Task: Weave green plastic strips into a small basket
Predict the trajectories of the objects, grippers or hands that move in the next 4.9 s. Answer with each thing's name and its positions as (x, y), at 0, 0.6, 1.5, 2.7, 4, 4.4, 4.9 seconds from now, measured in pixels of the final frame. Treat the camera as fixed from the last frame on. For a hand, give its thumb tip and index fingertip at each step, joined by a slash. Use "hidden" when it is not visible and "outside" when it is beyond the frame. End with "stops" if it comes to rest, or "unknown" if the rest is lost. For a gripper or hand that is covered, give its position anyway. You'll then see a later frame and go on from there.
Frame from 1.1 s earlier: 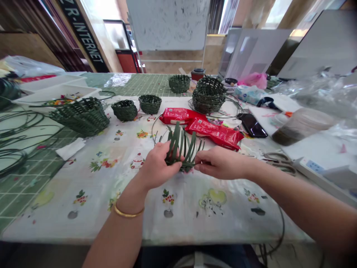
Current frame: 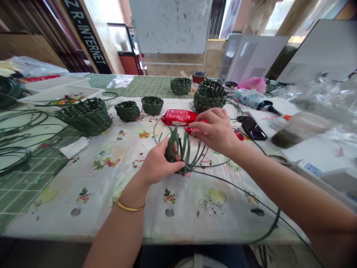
partly woven green basket with long trailing strips: (180, 156) (182, 155) (176, 153) (176, 157) (183, 154) (185, 156) (193, 137)
left hand: (183, 164)/(174, 153) (185, 163)/(175, 153) (178, 152)/(166, 131) (175, 146)/(161, 126) (187, 169)/(182, 151) (178, 157)/(170, 136) (169, 140)/(160, 128)
right hand: (192, 134)/(192, 133) (188, 151)/(188, 158) (189, 161)/(184, 149) (187, 167)/(185, 172) (193, 168)/(200, 160) (193, 170)/(198, 159) (200, 150)/(205, 147)

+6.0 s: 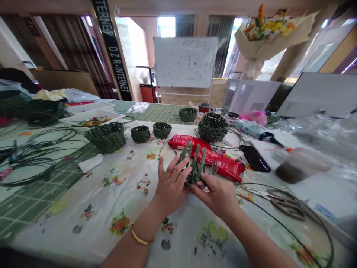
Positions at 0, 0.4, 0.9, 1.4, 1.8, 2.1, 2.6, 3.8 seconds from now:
partly woven green basket with long trailing strips: (192, 171) (191, 180) (192, 181) (190, 182) (190, 175) (188, 172) (191, 163) (191, 163)
left hand: (193, 184)/(192, 169) (193, 188)/(193, 177) (190, 187)/(192, 178) (192, 188)/(193, 178) (187, 176)/(181, 161) (184, 174)/(177, 164) (188, 181)/(191, 165) (185, 172)/(188, 170)
right hand: (195, 183)/(200, 179) (193, 188)/(198, 183) (192, 190)/(197, 186) (191, 190)/(196, 186) (196, 184)/(201, 184) (195, 181)/(198, 177) (198, 182)/(196, 175) (197, 181)/(199, 190)

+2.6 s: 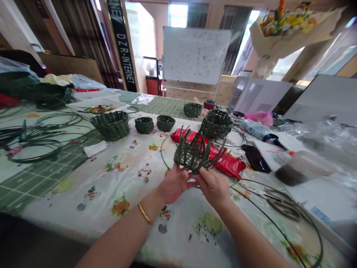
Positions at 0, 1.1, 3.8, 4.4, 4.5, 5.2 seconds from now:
partly woven green basket with long trailing strips: (192, 156) (193, 155) (115, 140) (155, 141) (156, 141) (199, 162)
left hand: (189, 171)/(193, 158) (186, 164)/(189, 162) (136, 150)/(126, 153) (157, 151)/(152, 153) (158, 149)/(153, 153) (189, 164)/(189, 171)
right hand: (198, 174)/(196, 168) (197, 174)/(198, 182) outside/(151, 262) (222, 143)/(214, 132) (221, 157)/(210, 143) (220, 155)/(200, 153)

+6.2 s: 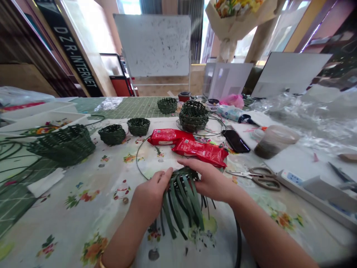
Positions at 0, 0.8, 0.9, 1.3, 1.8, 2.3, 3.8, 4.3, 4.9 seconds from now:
partly woven green basket with long trailing strips: (182, 190) (184, 195) (184, 196) (183, 194) (183, 195) (188, 199) (184, 194) (180, 187) (183, 198)
left hand: (165, 182)/(172, 169) (170, 184)/(173, 173) (172, 184)/(174, 174) (173, 183)/(177, 172) (175, 182)/(180, 173) (174, 188)/(177, 173) (172, 184)/(175, 175) (173, 175)/(172, 173) (176, 181)/(175, 183)
right hand: (189, 183)/(177, 163) (183, 178)/(175, 171) (183, 178)/(177, 174) (180, 178)/(176, 175) (179, 178)/(178, 177) (179, 184)/(175, 180) (176, 178)/(173, 176) (180, 170)/(178, 167) (178, 177)/(179, 179)

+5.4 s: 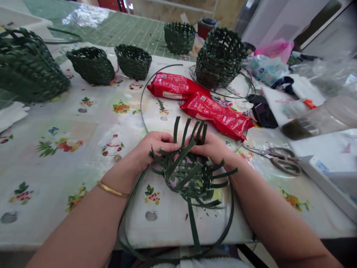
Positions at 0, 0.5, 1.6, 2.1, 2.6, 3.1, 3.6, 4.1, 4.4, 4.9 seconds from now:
partly woven green basket with long trailing strips: (188, 173) (186, 179) (191, 179) (185, 178) (188, 184) (185, 184) (188, 159) (187, 157) (189, 153) (162, 101)
left hand: (185, 147)/(179, 148) (185, 151)/(177, 151) (183, 160)/(182, 159) (178, 155)/(178, 155) (180, 163)/(179, 164) (179, 163)/(176, 166) (175, 148)/(173, 148) (169, 151)/(167, 147) (170, 153)/(170, 148) (154, 121)/(155, 118)
right hand: (186, 150)/(186, 149) (183, 155)/(183, 154) (180, 148)/(182, 148) (184, 157)/(183, 152) (183, 164)/(181, 159) (181, 162)/(184, 161) (217, 130)/(192, 127) (200, 136)/(191, 127) (203, 131)/(194, 126) (209, 121)/(202, 123)

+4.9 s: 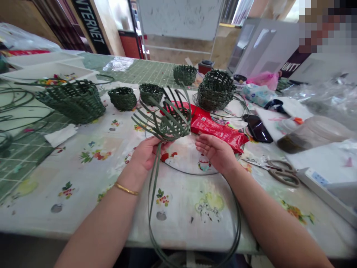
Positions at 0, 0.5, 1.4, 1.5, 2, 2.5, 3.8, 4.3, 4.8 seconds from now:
partly woven green basket with long trailing strips: (173, 122) (164, 120) (178, 131) (177, 133) (179, 140) stops
left hand: (166, 136)/(167, 134) (165, 134)/(161, 137) (178, 142)/(172, 144) (177, 142)/(168, 140) (171, 146)/(169, 145) (177, 143)/(161, 138) (183, 157)/(186, 156) (186, 153)/(188, 152) (186, 153)/(184, 154)
right hand: (207, 136)/(202, 138) (169, 182)/(167, 166) (179, 160)/(174, 155) (183, 155)/(178, 154) (183, 158)/(183, 156) (198, 144)/(196, 146) (189, 151)/(188, 146) (196, 152)/(200, 147) (215, 147)/(212, 145)

